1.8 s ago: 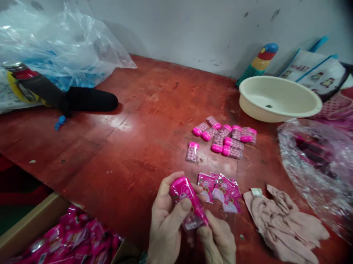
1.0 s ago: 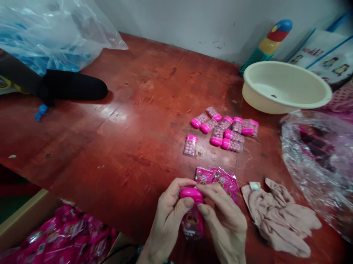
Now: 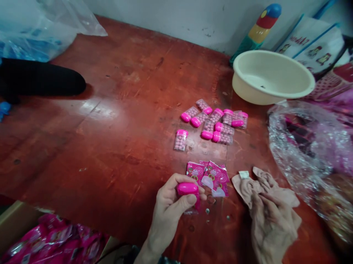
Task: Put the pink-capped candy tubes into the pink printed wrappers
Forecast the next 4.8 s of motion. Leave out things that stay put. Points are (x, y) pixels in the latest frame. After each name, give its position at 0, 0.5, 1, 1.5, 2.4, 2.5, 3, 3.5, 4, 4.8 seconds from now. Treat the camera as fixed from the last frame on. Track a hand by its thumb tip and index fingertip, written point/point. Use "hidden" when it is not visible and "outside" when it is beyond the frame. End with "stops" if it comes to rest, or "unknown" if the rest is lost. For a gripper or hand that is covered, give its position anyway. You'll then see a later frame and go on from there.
candy tube in pink wrapper: (189, 197) (196, 194) (198, 189) (201, 188) (193, 185) (193, 186) (192, 192) (194, 194) (191, 195) (195, 194)
left hand: (196, 194)/(194, 186) (195, 197)/(200, 178) (197, 192)/(198, 169) (198, 191)/(204, 178) (192, 181)/(191, 165) (192, 181)/(192, 165) (193, 180)/(198, 172) (195, 183)/(201, 177) (195, 180)/(199, 184) (196, 184)/(200, 181)
right hand: (255, 197)/(254, 194) (198, 198)/(200, 181) (197, 194)/(201, 177) (209, 185)/(206, 179) (208, 183)/(207, 176) (208, 183)/(206, 177) (209, 185)/(203, 189) (211, 184)/(207, 190) (209, 186)/(205, 190) (212, 179)/(206, 179)

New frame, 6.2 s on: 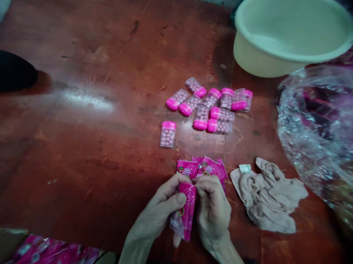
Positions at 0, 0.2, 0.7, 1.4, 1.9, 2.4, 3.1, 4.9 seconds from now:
candy tube in pink wrapper: (185, 210) (186, 212) (177, 185) (189, 183) (191, 182) (189, 184) (190, 185) hidden
left hand: (187, 195)/(191, 192) (190, 206)/(193, 199) (172, 183)/(169, 175) (172, 181)/(175, 187) (172, 181)/(174, 190) (171, 180)/(174, 188) (181, 184)/(178, 172) (104, 227)/(102, 211)
right hand: (202, 188)/(194, 192) (203, 188)/(196, 192) (181, 199)/(185, 182) (203, 192)/(193, 182) (197, 193)/(197, 180) (203, 194)/(192, 179) (194, 198)/(200, 173) (274, 208)/(265, 199)

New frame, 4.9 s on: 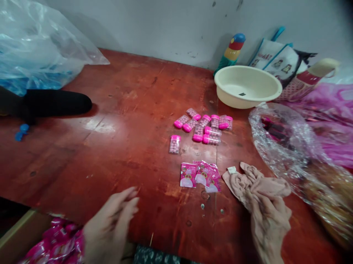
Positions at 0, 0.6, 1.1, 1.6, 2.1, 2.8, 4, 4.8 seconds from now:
left hand: (130, 205)/(129, 193) (185, 178)/(188, 168) (187, 179)/(189, 167) (191, 176)/(192, 172) (196, 174)/(199, 178) (192, 169)/(191, 171) (186, 168)/(182, 163) (181, 174)/(181, 176)
right hand: (255, 196)/(252, 195) (207, 177)/(204, 170) (207, 176)/(208, 171) (213, 177)/(206, 174) (199, 182)/(197, 183) (193, 181)/(194, 187) (194, 174)/(199, 190) (193, 176)/(187, 175)

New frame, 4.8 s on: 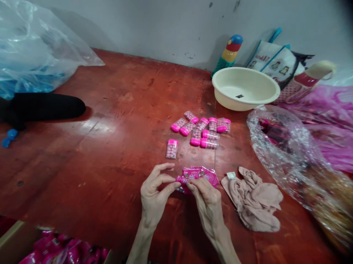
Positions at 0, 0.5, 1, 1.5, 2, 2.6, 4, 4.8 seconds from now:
pink printed wrapper: (185, 183) (187, 182) (186, 188) (184, 188) (151, 179) (133, 183) (156, 184) (159, 169)
pink-capped candy tube: (172, 148) (172, 148) (172, 148) (172, 148) (172, 148) (170, 166) (178, 183) (176, 183)
left hand: (178, 183)/(178, 185) (173, 176)/(181, 174) (180, 184)/(181, 175) (182, 187)/(185, 177) (148, 180)/(146, 172) (127, 182)/(121, 177) (152, 179)/(152, 174) (166, 175)/(168, 175)
right hand: (191, 184)/(185, 183) (195, 182)/(190, 182) (195, 185)/(188, 180) (193, 185)/(186, 180) (196, 167)/(193, 162) (169, 168)/(170, 159) (177, 186)/(173, 174) (171, 188)/(168, 188)

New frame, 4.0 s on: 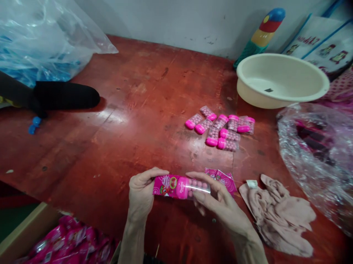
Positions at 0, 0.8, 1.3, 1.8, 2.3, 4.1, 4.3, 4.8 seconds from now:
pink printed wrapper: (170, 186) (174, 171) (170, 171) (171, 169) (174, 170) hidden hidden hidden
pink-capped candy tube: (194, 188) (192, 189) (185, 191) (180, 186) (181, 187) hidden hidden hidden
left hand: (165, 180)/(165, 175) (182, 180)/(184, 179) (179, 177)/(188, 176) (176, 174)/(185, 173) (178, 178)/(186, 173) (114, 223)/(123, 211) (193, 204)/(197, 199) (202, 196)/(207, 186)
right hand: (194, 192)/(187, 177) (186, 195)/(183, 192) (181, 198)/(178, 188) (186, 198)/(178, 185) (190, 200)/(180, 189) (277, 221)/(270, 215) (277, 209)/(273, 199) (229, 189)/(224, 184)

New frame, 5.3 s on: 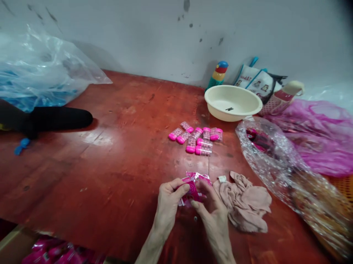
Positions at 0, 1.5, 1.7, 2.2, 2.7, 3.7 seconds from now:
pink printed wrapper: (191, 192) (180, 189) (181, 189) (168, 180) (166, 177) (176, 171)
pink-capped candy tube: (204, 151) (204, 151) (204, 151) (202, 152) (193, 179) (194, 186)
left hand: (191, 186)/(194, 190) (181, 182)/(176, 179) (183, 189)/(180, 191) (165, 174)/(163, 175) (162, 173)/(160, 173) (185, 173)/(187, 171)
right hand: (194, 198)/(196, 186) (188, 188)/(190, 203) (187, 188)/(189, 203) (200, 154)/(199, 151) (192, 181)/(194, 174) (196, 188)/(193, 177)

